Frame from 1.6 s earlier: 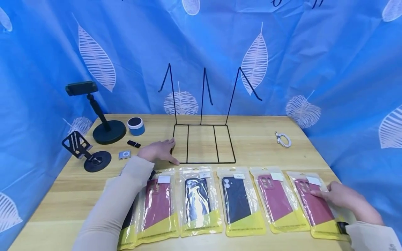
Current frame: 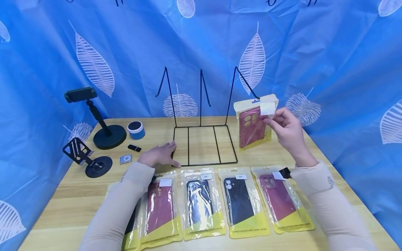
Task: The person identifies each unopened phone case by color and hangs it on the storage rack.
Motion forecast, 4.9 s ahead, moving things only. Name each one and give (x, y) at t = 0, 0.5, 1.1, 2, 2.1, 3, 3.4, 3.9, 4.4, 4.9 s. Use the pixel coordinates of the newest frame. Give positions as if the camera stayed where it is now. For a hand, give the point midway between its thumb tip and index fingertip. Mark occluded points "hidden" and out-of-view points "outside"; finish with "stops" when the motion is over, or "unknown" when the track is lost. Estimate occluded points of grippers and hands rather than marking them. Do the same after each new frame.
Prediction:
pink phone case in yellow packet: (254, 125) (254, 121) (245, 107) (236, 90) stops
pink phone case in yellow packet: (280, 199) (280, 199) (280, 199) (280, 199) (280, 199) (280, 199) (282, 203) (282, 197) (280, 177) (263, 137)
right hand: (271, 121) (269, 118) (255, 101) (245, 85) (245, 85) (272, 164) (285, 174) (287, 161) (288, 144) (284, 105)

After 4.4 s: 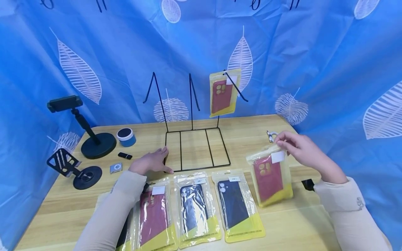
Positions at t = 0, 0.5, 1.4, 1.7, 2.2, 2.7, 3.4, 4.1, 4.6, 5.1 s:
pink phone case in yellow packet: (270, 177) (252, 138) (230, 109) (226, 101) (223, 98) stops
black phone case in yellow packet: (236, 205) (236, 205) (236, 205) (236, 205) (236, 205) (236, 205) (236, 205) (237, 202) (238, 186) (241, 134)
right hand: (278, 144) (271, 106) (250, 83) (245, 76) (241, 72) (243, 79) (234, 171) (238, 174) (244, 157) (261, 110)

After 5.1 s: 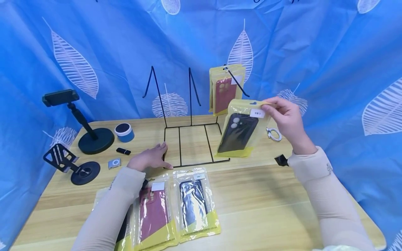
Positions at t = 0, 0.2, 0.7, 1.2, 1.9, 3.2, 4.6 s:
black phone case in yellow packet: (242, 130) (244, 126) (242, 122) (238, 116) (228, 100) (230, 96) (230, 96)
right hand: (262, 106) (261, 98) (256, 91) (250, 86) (241, 73) (232, 129) unknown

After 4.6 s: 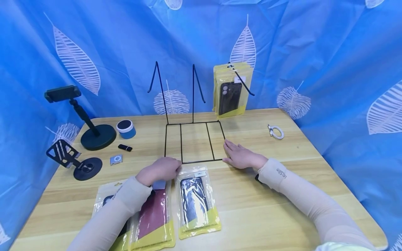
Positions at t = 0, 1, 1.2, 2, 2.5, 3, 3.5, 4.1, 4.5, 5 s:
black phone case in yellow packet: (196, 201) (195, 205) (197, 209) (198, 194) (201, 140) (206, 127) (203, 127) (199, 110) (198, 99) (197, 92)
left hand: (176, 174) (179, 180) (181, 176) (187, 161) (185, 123) (191, 101) (195, 99) (190, 84) (189, 73) (186, 67)

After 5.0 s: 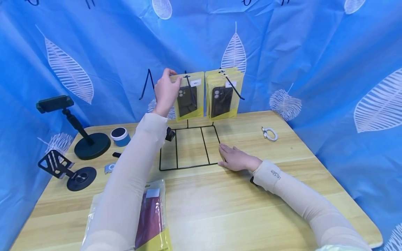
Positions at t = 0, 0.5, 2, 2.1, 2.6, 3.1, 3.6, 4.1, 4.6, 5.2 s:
pink phone case in yellow packet: (149, 221) (149, 221) (145, 221) (144, 218) (148, 214) (171, 154) (195, 139) (197, 135) (193, 124) (189, 111)
left hand: (177, 73) (172, 85) (134, 193) (134, 193) (139, 183) (153, 140) (181, 114) (185, 109) (183, 99) (179, 87)

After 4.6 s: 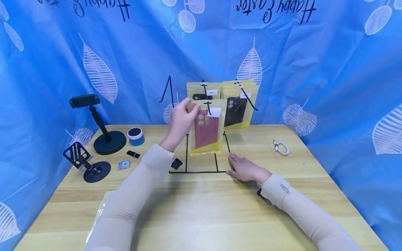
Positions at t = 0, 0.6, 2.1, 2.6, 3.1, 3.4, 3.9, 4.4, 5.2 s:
pink phone case in yellow packet: (207, 128) (204, 117) (204, 107) stops
black phone case in yellow packet: (115, 227) (115, 227) (115, 227) (113, 228) (115, 224) (127, 215) (189, 163) (211, 144) (207, 130)
left hand: (199, 104) (196, 94) (136, 189) (119, 203) (110, 202) (128, 183) (179, 140) (205, 118) (204, 103)

